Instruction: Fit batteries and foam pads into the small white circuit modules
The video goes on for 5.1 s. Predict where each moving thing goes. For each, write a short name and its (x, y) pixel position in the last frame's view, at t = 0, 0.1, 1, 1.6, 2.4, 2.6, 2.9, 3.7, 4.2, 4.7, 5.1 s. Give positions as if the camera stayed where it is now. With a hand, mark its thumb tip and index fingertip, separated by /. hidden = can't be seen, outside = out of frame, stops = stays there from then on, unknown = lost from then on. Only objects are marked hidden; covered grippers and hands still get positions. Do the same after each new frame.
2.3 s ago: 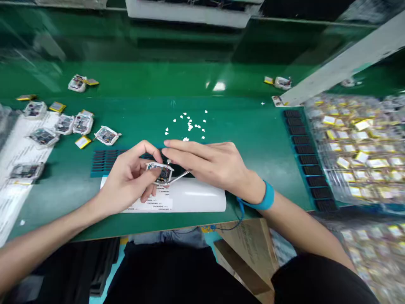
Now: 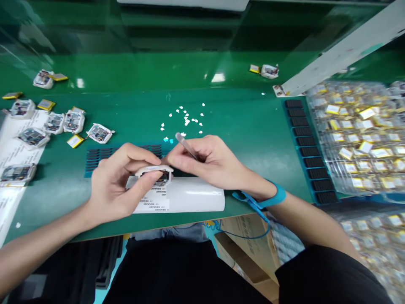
white circuit module with wired yellow battery: (156, 175) (149, 195) (151, 191) (162, 178) (167, 182) (167, 182) (166, 182) (167, 182) (166, 183) (166, 181) (130, 129)
metal tweezers: (189, 148) (201, 144) (181, 168) (196, 141) (190, 145) (189, 145) (189, 144) (189, 145) (189, 146) (213, 146) (198, 138)
left hand: (158, 172)/(156, 164) (161, 188)/(169, 191) (162, 186)/(166, 195) (166, 186)/(175, 181) (171, 190)/(174, 188) (170, 189)/(173, 186) (170, 190)/(175, 189) (167, 187)/(178, 183) (165, 178)/(167, 190) (162, 179)/(177, 177) (132, 130)/(137, 123)
right hand: (167, 164)/(164, 170) (179, 137)/(175, 167) (169, 179)/(183, 196) (183, 142)/(178, 158) (177, 145)/(174, 161) (177, 145)/(174, 161) (175, 148)/(173, 162) (173, 152)/(175, 167) (175, 153)/(172, 164) (191, 151)/(179, 162) (181, 144)/(177, 156)

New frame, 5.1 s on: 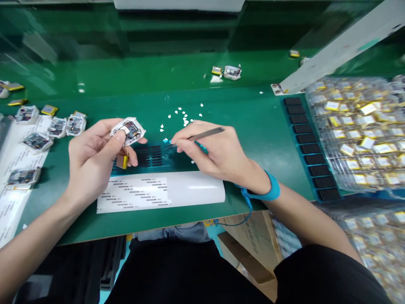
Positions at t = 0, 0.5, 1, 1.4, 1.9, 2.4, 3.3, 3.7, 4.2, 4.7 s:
white circuit module with wired yellow battery: (128, 131) (153, 156) (156, 159) (159, 163) (117, 135) (119, 139) (120, 142) (125, 146) (122, 140) (123, 141)
metal tweezers: (195, 138) (183, 138) (184, 145) (189, 139) (199, 155) (193, 170) (177, 192) (177, 193) (182, 186) (183, 182)
left hand: (131, 132)/(136, 125) (149, 158)/(158, 156) (153, 159)/(161, 159) (155, 164)/(164, 164) (128, 138)/(138, 140) (139, 139)/(140, 142) (146, 145)/(134, 146) (147, 149)/(140, 149) (145, 143)/(140, 141) (145, 144)/(139, 142)
right hand: (178, 144)/(176, 156) (171, 144)/(162, 143) (169, 148)/(161, 146) (175, 132)/(165, 129) (183, 139)/(169, 138) (179, 156)/(157, 159) (160, 175)/(151, 174) (161, 177)/(153, 177) (164, 171)/(152, 170) (165, 169)/(154, 165)

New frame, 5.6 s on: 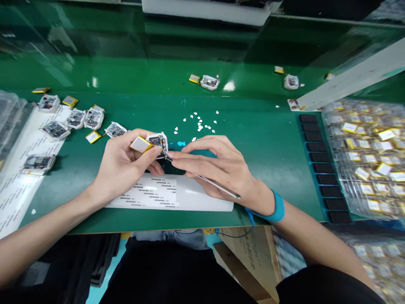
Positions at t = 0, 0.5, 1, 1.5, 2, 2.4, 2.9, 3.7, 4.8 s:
white circuit module with wired yellow battery: (158, 144) (156, 142) (154, 139) (157, 143) (157, 142) (129, 97) (92, 82) stops
white circuit module with wired yellow battery: (210, 83) (210, 83) (210, 83) (210, 83) (210, 83) (210, 83) (210, 83) (189, 155) (167, 171)
metal tweezers: (204, 178) (206, 183) (210, 174) (211, 173) (214, 173) (206, 171) (201, 172) (209, 159) (192, 168)
left hand: (166, 148)/(162, 145) (164, 145)/(161, 128) (168, 143)/(160, 127) (170, 150)/(162, 136) (171, 151)/(163, 137) (146, 97)/(132, 82) (174, 74)/(169, 80) (195, 159)/(189, 148) (175, 163)/(176, 161)
right hand: (186, 169)/(174, 164) (186, 173)/(175, 165) (195, 163)/(181, 155) (196, 162)/(181, 155) (197, 161)/(184, 153) (194, 160)/(186, 152) (189, 162)/(182, 155) (195, 160)/(188, 142) (188, 166)/(179, 164)

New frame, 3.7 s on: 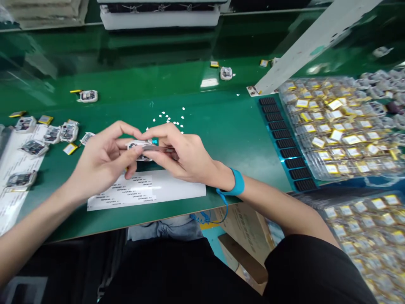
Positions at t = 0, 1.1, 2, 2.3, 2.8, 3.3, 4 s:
white circuit module with wired yellow battery: (140, 149) (125, 165) (125, 173) (127, 173) (123, 182) (121, 181) (126, 177)
metal tweezers: (161, 149) (153, 160) (162, 171) (155, 170) (153, 174) (152, 179) (152, 165)
left hand: (148, 151)/(143, 143) (137, 158)/(139, 157) (136, 167)/(143, 164) (135, 169)/(143, 162) (133, 176)/(135, 160) (135, 173)/(128, 164) (139, 171)/(124, 173)
right hand: (147, 152)/(142, 138) (150, 159)/(141, 158) (155, 157)/(139, 160) (150, 158)/(141, 157) (150, 144)/(135, 136) (152, 162)/(135, 162) (137, 172)/(141, 165)

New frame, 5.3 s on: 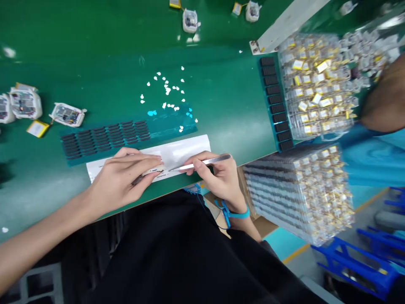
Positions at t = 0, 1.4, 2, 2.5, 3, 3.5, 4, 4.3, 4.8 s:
white circuit module with wired yellow battery: (152, 171) (115, 153) (121, 158) (120, 159) (121, 159) (121, 158) (122, 159) (124, 161) (109, 137)
metal tweezers: (199, 163) (158, 149) (162, 151) (161, 149) (161, 149) (162, 153) (164, 156) (164, 158) (207, 129)
left hand: (157, 172)/(165, 166) (120, 164)/(129, 140) (123, 167)/(136, 143) (123, 169)/(136, 142) (123, 168)/(136, 143) (123, 168)/(135, 140) (121, 164)/(134, 141) (121, 161)/(136, 144) (110, 138)/(118, 122)
right hand: (192, 161)/(183, 166) (153, 146)/(136, 147) (156, 148)/(140, 149) (156, 147)/(142, 147) (154, 147)/(140, 148) (154, 150)/(141, 150) (153, 154)/(140, 152) (153, 156)/(141, 154) (175, 130)/(148, 115)

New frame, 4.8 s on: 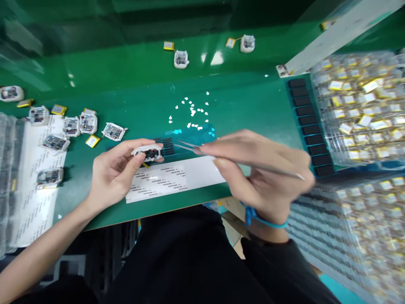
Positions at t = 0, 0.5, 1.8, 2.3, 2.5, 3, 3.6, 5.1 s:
white circuit module with wired yellow battery: (148, 154) (162, 152) (120, 123) (123, 131) (128, 135) (131, 138) (131, 137) (81, 69)
metal tweezers: (237, 160) (196, 132) (177, 142) (174, 165) (169, 168) (168, 171) (169, 171) (171, 162)
left hand: (149, 155)/(156, 142) (160, 152)/(170, 151) (119, 123)/(129, 135) (131, 130)/(115, 139) (133, 133)/(120, 142) (136, 135)/(123, 144) (136, 137)/(124, 145) (80, 59)/(76, 74)
right hand: (206, 156)/(189, 146) (192, 136)/(179, 135) (182, 146)/(167, 142) (169, 165)/(157, 161) (168, 169)/(154, 164) (166, 172)/(153, 167) (166, 171)/(154, 170) (167, 164)/(158, 158)

